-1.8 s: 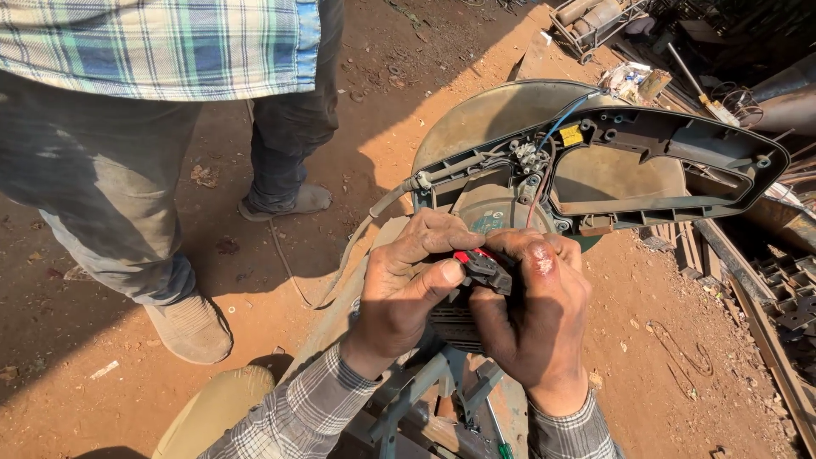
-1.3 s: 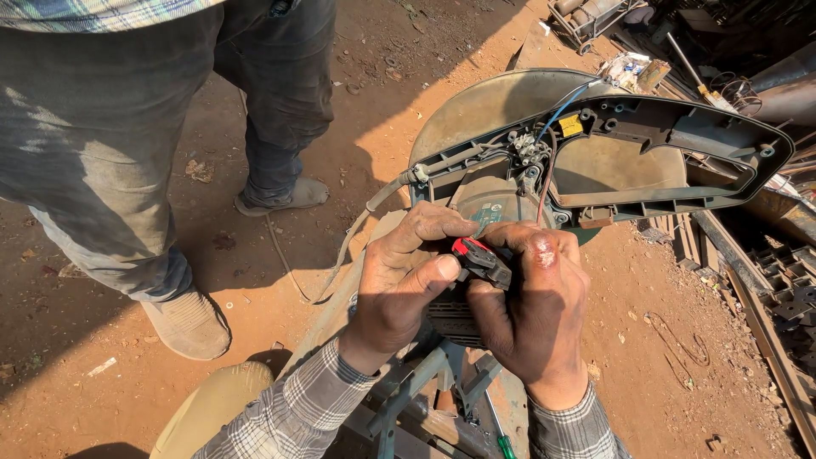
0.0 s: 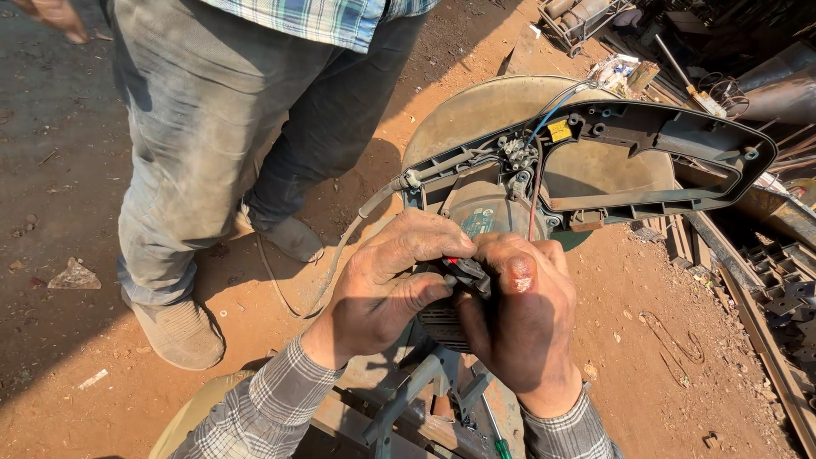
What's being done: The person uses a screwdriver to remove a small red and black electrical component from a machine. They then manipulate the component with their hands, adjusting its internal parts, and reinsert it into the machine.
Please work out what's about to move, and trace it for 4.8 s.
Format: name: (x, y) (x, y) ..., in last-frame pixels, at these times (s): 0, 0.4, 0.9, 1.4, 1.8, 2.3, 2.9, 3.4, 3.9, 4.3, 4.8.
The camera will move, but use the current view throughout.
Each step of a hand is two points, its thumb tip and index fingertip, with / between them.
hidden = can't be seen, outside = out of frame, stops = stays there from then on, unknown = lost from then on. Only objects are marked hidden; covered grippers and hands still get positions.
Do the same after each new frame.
left hand: (445, 290)/(463, 249) (449, 304)/(461, 249) (452, 308)/(462, 254) (454, 309)/(466, 256) (458, 300)/(467, 254) (454, 307)/(460, 260) (453, 305)/(459, 266) (448, 299)/(448, 259) (449, 308)/(449, 256) (445, 311)/(449, 254) (453, 312)/(455, 256)

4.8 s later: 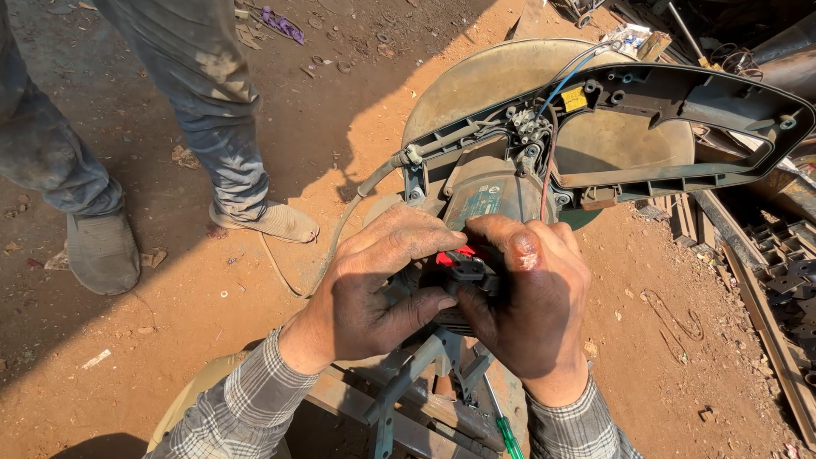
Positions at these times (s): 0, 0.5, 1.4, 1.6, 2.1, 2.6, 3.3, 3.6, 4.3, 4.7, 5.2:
red and black trigger switch: (464, 266) (468, 273) (468, 268) (491, 265) (503, 263) (505, 255) (505, 244) (502, 253) (491, 268) (486, 275) (470, 273)
left hand: (453, 300)/(456, 240) (456, 299)/(458, 246) (436, 286)/(451, 230) (429, 277)/(443, 231) (441, 302)/(449, 258) (447, 302)/(455, 258) (476, 281)/(483, 211) (490, 287)/(491, 220) (479, 299)/(480, 243) (471, 301)/(474, 248) (455, 295)/(466, 244)
right hand: (457, 278)/(477, 227) (438, 283)/(483, 242) (463, 278)/(482, 223) (478, 268)/(496, 219) (480, 261)/(507, 212) (476, 258)/(509, 218) (468, 255)/(511, 215) (464, 257)/(506, 208) (461, 278)/(495, 222) (465, 274)/(497, 217) (461, 277)/(489, 222)

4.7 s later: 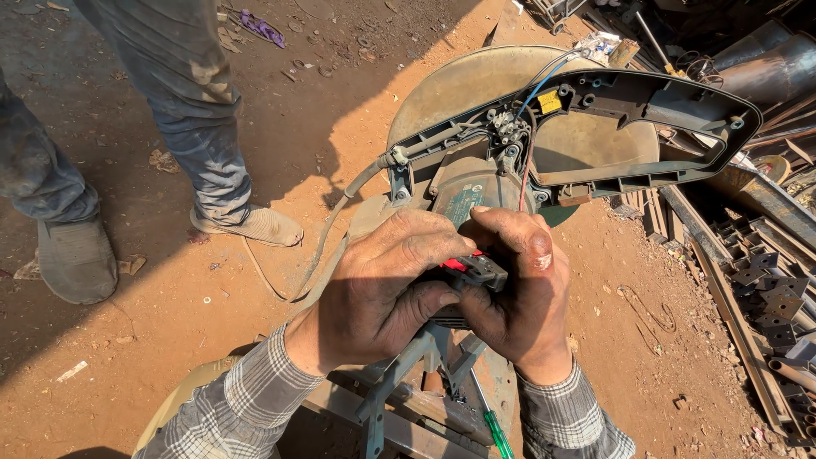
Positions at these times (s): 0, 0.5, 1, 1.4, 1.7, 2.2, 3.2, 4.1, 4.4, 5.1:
red and black trigger switch: (476, 269) (461, 267) (463, 255) (462, 256) (458, 251) (458, 248) (455, 259) (465, 251) (469, 263) (455, 269)
left hand: (462, 294)/(464, 242) (446, 289)/(457, 239) (451, 286)/(452, 226) (448, 291)/(438, 227) (447, 281)/(439, 256) (444, 273)/(432, 262) (439, 278)/(445, 264) (443, 279)/(432, 228) (446, 284)/(461, 233) (437, 288)/(443, 252)
right hand: (455, 269)/(486, 212) (451, 271)/(478, 217) (453, 268)/(479, 219) (458, 267)/(484, 215) (453, 265)/(481, 216) (459, 260)/(482, 204) (457, 258)/(475, 207) (464, 256)/(488, 199) (462, 259)/(481, 214) (454, 275)/(468, 219)

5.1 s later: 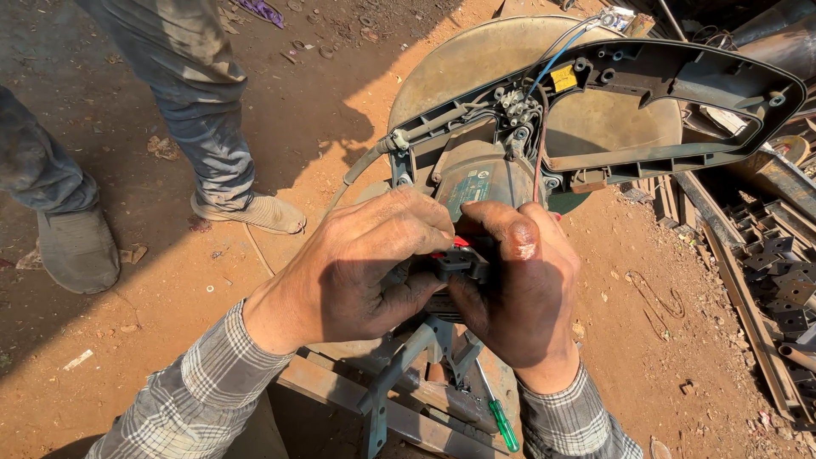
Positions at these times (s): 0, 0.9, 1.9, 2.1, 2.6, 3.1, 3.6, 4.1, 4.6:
red and black trigger switch: (460, 259) (473, 255) (463, 255) (461, 255) (503, 233) (520, 223) (539, 211) (548, 203) (516, 226)
left hand: (441, 280)/(448, 242) (421, 276)/(428, 226) (444, 266)/(442, 245) (441, 263)/(442, 240) (473, 249)/(469, 229) (502, 238)/(484, 215) (508, 237)/(500, 215) (494, 230)/(489, 206) (478, 245)/(480, 221)
right hand: (459, 266)/(474, 206) (466, 255)/(488, 197) (458, 277)/(489, 223) (453, 278)/(487, 231) (485, 258)/(523, 216) (510, 247)/(539, 207) (537, 239)/(551, 199) (552, 224)/(550, 175) (507, 244)/(528, 192)

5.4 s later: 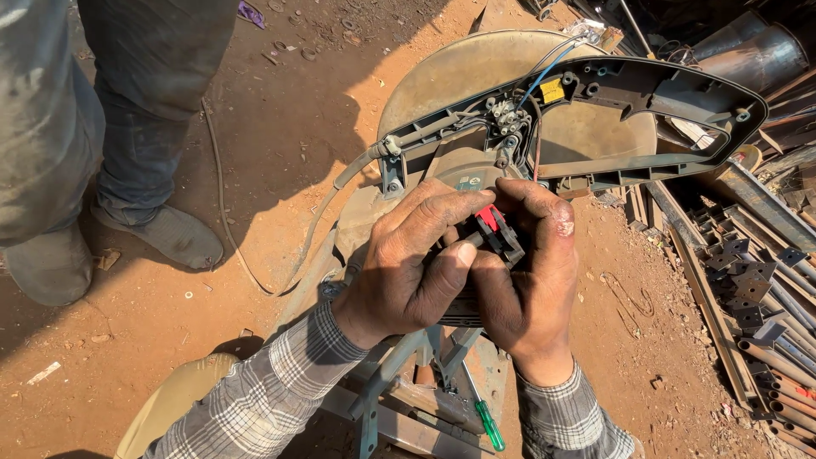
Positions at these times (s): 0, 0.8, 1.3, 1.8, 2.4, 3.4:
red and black trigger switch: (498, 235) (490, 240) (487, 235) (487, 234) (536, 198) (641, 198)
left hand: (468, 243)/(484, 195) (479, 248)/(489, 207) (466, 261)/(487, 201) (459, 253)/(490, 200) (503, 212)/(515, 172) (636, 185)/(635, 166)
right hand: (487, 246)/(513, 188) (488, 248)/(525, 177) (492, 243)/(516, 180) (492, 248)/(515, 181) (544, 231)/(564, 198) (619, 300)/(619, 290)

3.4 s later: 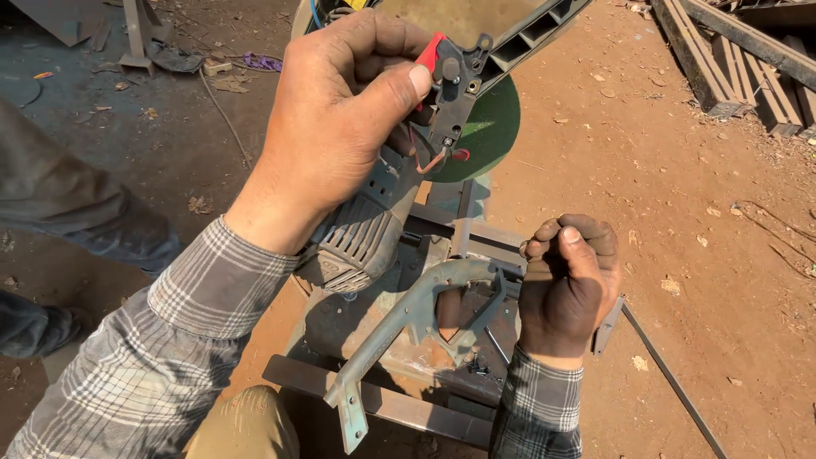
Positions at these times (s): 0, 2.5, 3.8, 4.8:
red and black trigger switch: (453, 87) hidden (452, 210) (458, 212)
chop saw head with opened handle: (395, 83) hidden (424, 92) (414, 78)
right hand: (574, 227)/(573, 214) (495, 305)/(496, 295) (500, 188)/(499, 180) (495, 212)/(499, 196)

